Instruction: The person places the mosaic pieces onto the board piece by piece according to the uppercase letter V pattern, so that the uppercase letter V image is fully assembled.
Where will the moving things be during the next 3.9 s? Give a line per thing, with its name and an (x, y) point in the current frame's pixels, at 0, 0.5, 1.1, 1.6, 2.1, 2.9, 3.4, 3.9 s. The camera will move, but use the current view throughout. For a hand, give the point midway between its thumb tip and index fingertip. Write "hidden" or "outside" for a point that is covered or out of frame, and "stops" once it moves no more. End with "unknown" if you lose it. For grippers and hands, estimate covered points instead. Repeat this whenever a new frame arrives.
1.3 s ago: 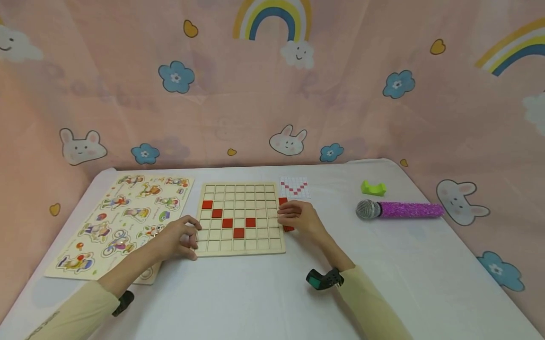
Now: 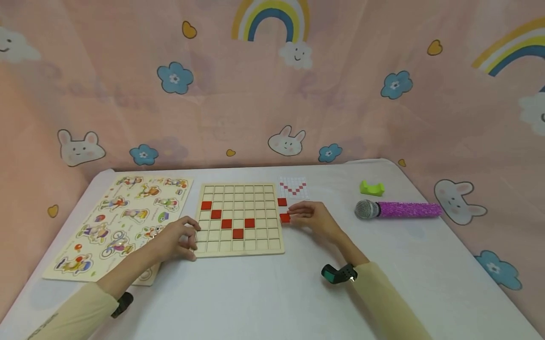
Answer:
red square mosaic tile: (285, 218) (277, 212) (270, 211) (265, 213) (262, 213) stops
right hand: (298, 214) (290, 209) (281, 207) (276, 208) (274, 208) (294, 199) (293, 200) (299, 198)

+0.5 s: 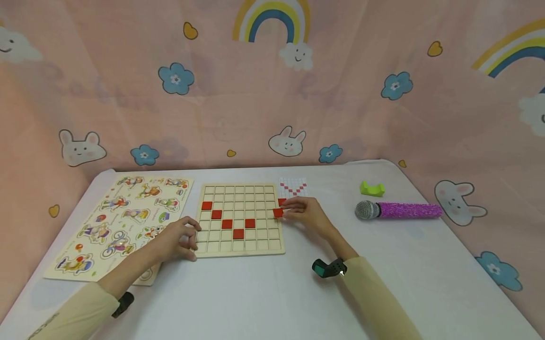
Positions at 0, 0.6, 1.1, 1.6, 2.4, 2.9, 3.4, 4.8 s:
red square mosaic tile: (278, 212) (271, 211) (266, 213) (262, 213) stops
right hand: (290, 210) (282, 207) (276, 209) (274, 208) (295, 199) (294, 201) (299, 199) (286, 199)

